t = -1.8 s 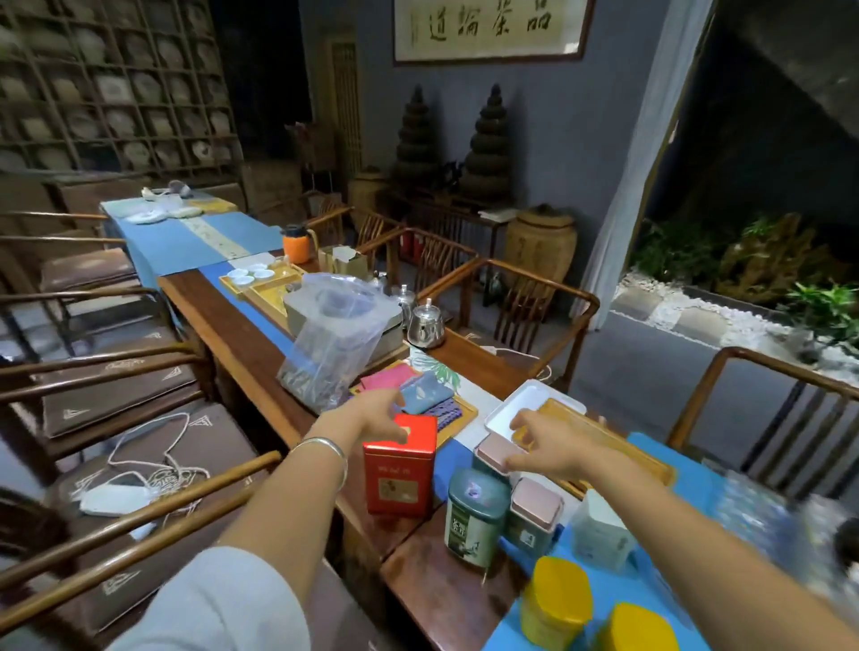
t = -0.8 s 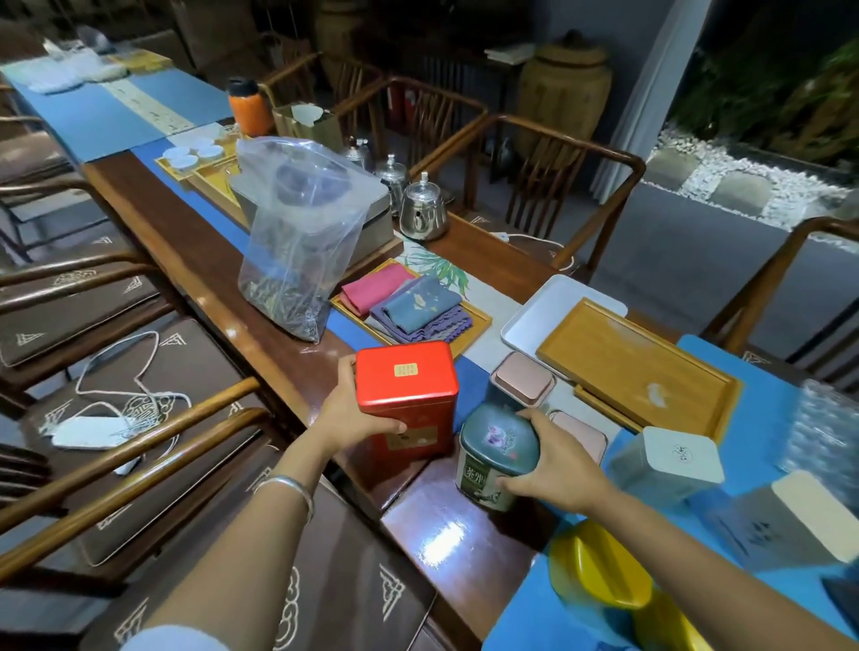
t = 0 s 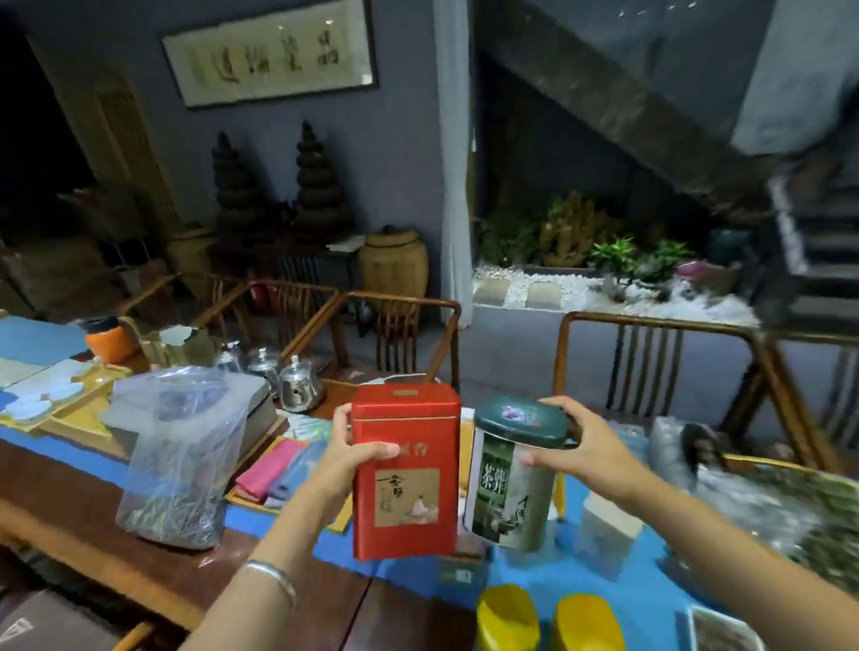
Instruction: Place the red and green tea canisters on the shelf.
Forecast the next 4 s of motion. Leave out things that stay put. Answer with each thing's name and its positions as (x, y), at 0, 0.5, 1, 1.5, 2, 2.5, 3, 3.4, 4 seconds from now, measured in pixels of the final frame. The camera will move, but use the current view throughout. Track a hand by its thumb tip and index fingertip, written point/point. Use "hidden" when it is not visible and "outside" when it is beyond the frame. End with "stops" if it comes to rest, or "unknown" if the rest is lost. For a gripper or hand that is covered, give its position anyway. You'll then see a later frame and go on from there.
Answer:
red tea canister: (405, 471) outside hidden hidden hidden hidden hidden hidden hidden
dark green tea canister: (514, 472) outside hidden hidden hidden hidden hidden hidden hidden
left hand: (395, 459)/(373, 415) outside unknown

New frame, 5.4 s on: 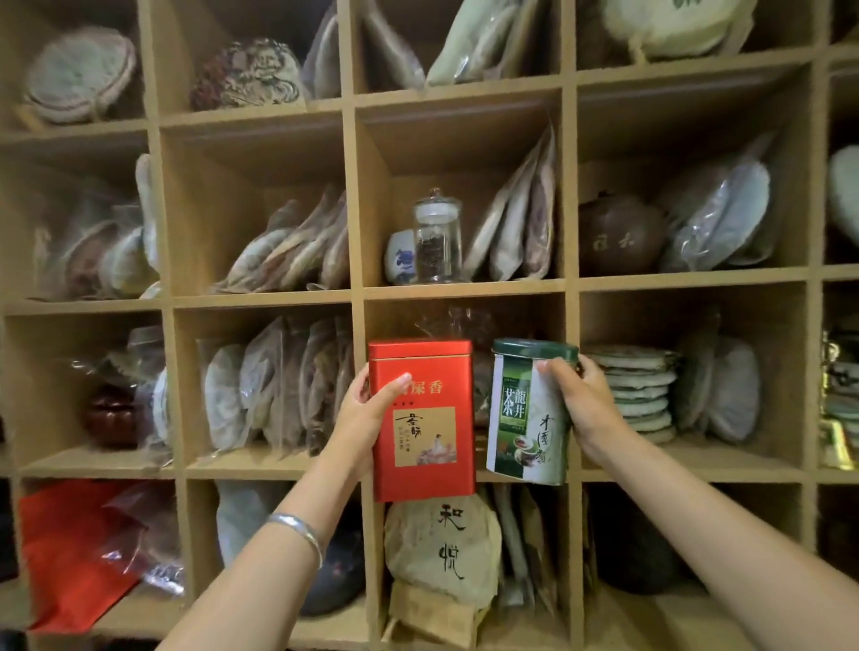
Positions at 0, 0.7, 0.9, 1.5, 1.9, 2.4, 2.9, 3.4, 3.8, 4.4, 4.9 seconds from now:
dark green tea canister: (530, 411) (506, 411) (507, 412) (505, 416) (506, 412) (502, 411) (503, 411) (503, 411) (503, 411) (505, 400) (505, 400)
left hand: (413, 379)/(405, 366) (416, 370)/(406, 357) (420, 369)/(411, 357) (439, 390)/(422, 308) (431, 409)/(432, 331) (427, 406)/(432, 332) (430, 406)/(434, 332) (430, 405)/(434, 332) (429, 406)/(434, 332) (450, 374)/(445, 316) (588, 416)/(595, 373)
right hand: (534, 363)/(537, 357) (511, 375)/(515, 367) (514, 375)/(516, 383) (496, 392)/(515, 326) (504, 406)/(503, 357) (506, 406)/(497, 352) (505, 405)/(497, 351) (507, 405)/(497, 349) (508, 405)/(498, 349) (500, 392)/(508, 335) (641, 415)/(635, 379)

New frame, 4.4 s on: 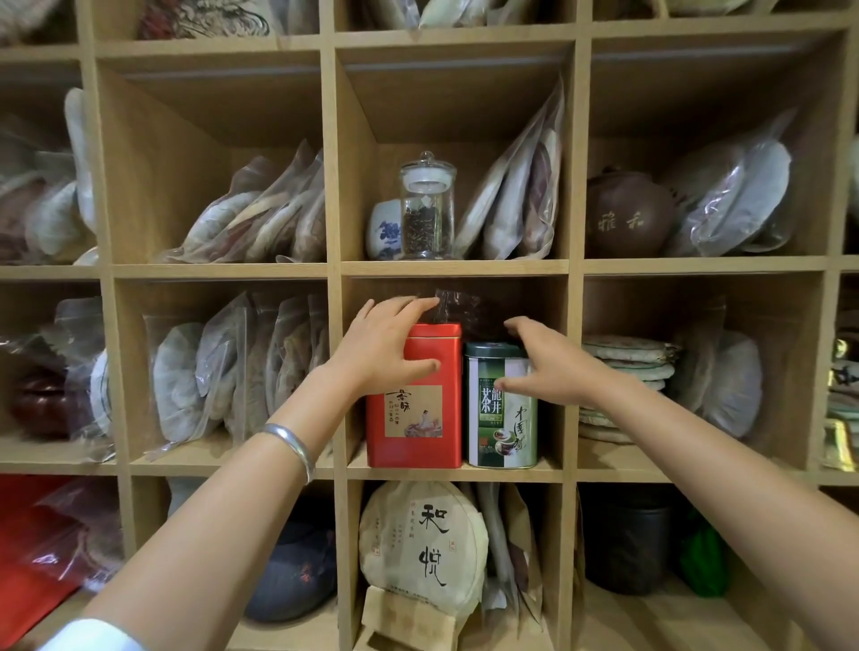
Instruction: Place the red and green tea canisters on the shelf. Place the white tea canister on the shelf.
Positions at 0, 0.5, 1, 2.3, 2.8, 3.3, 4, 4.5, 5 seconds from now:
left hand: (438, 362)/(435, 297) (593, 412)/(601, 365) outside unknown
right hand: (493, 383)/(503, 320) (650, 413)/(644, 372) outside unknown

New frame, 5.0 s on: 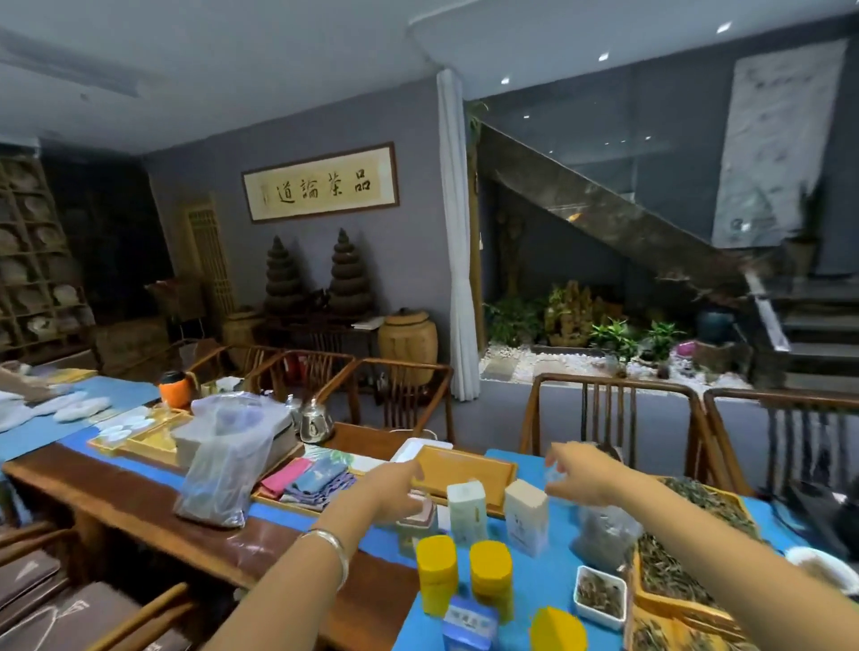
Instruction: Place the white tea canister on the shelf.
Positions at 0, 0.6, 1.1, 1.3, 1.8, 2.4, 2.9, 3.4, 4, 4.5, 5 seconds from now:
greenish-white tea canister: (467, 511) (467, 511) (470, 503) (470, 505) (480, 484) (720, 499) hidden hidden hidden hidden hidden
pinkish-white tea canister: (526, 517) (526, 517) (527, 511) (528, 514) (556, 484) outside hidden hidden hidden hidden hidden
left hand: (419, 503)/(420, 478) (434, 489)/(435, 473) (460, 508)/(462, 489) (464, 510)/(459, 493) (479, 472)/(474, 459) (733, 462)/(737, 465) unknown
right hand: (540, 486)/(544, 463) (522, 493)/(536, 476) (524, 514)/(549, 488) (522, 516)/(538, 501) (550, 480)/(568, 466) outside unknown

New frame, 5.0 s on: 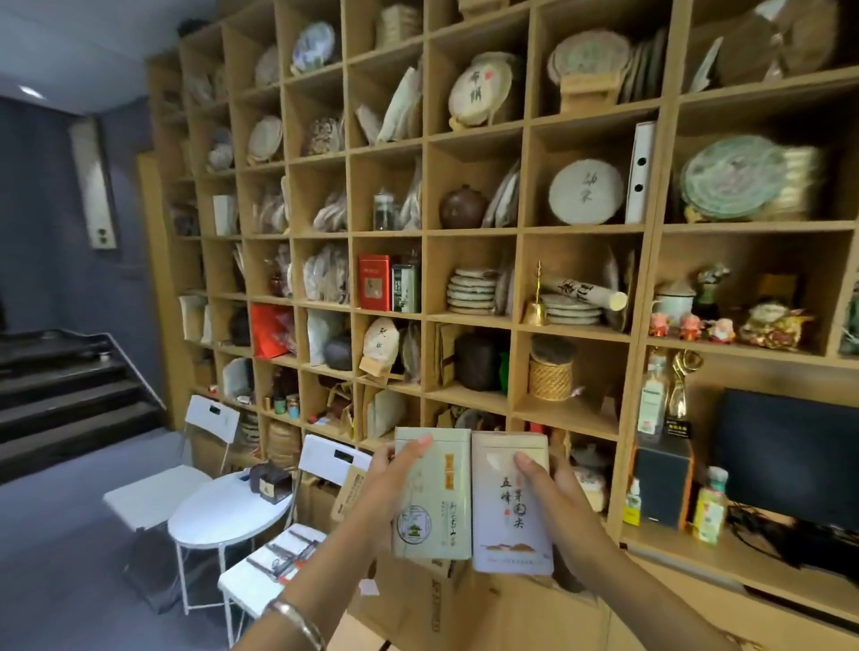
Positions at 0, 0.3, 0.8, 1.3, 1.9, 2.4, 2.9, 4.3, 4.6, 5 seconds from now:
greenish-white tea canister: (432, 493) (419, 411) (424, 355) (449, 280) (449, 286) (451, 294) stops
pinkish-white tea canister: (511, 502) (475, 417) (464, 361) (481, 280) (477, 289) (475, 294) (478, 296) (480, 297) (480, 297) (471, 296)
left hand: (431, 441)/(421, 445) (420, 380)/(412, 385) (422, 334)/(420, 338) (446, 260)/(445, 266) (448, 271)/(452, 276) (448, 285)/(446, 287) (449, 316)/(448, 299) (450, 320)/(448, 300) (451, 320)/(447, 298) (445, 325)/(437, 302)
right hand: (519, 456)/(521, 444) (482, 387)/(487, 382) (471, 342)/(479, 338) (486, 264)/(492, 263) (481, 274)/(493, 272) (473, 293)/(490, 291) (475, 317)/(491, 307) (477, 321)/(492, 308) (476, 321)/(494, 308) (468, 305)/(496, 294)

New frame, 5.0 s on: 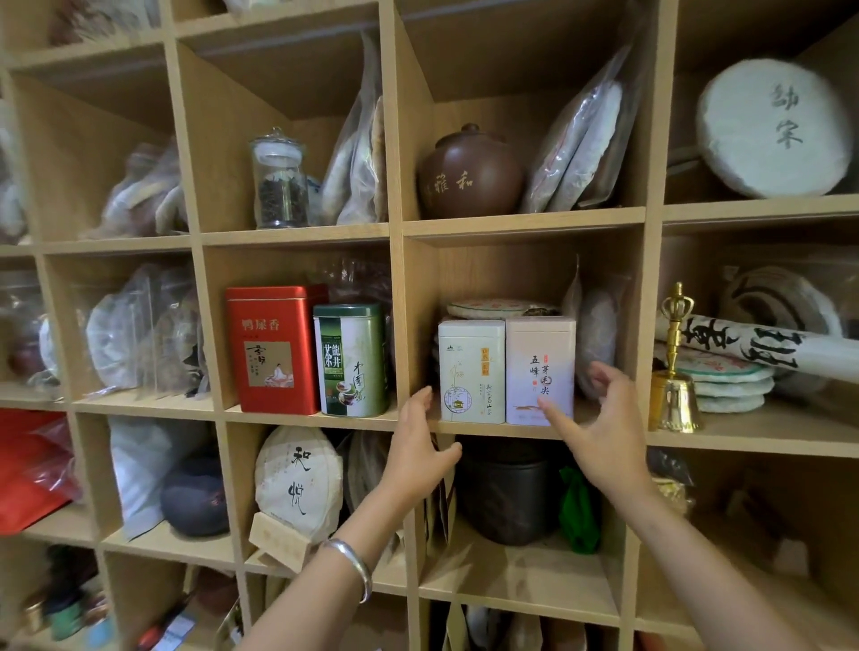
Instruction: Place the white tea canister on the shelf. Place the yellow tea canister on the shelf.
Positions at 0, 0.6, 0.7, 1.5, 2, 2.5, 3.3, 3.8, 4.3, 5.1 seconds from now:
left hand: (461, 443)/(432, 386) (307, 624)/(264, 595) outside unknown
right hand: (539, 403)/(592, 366) (359, 543)/(354, 514) outside/(273, 617) unknown

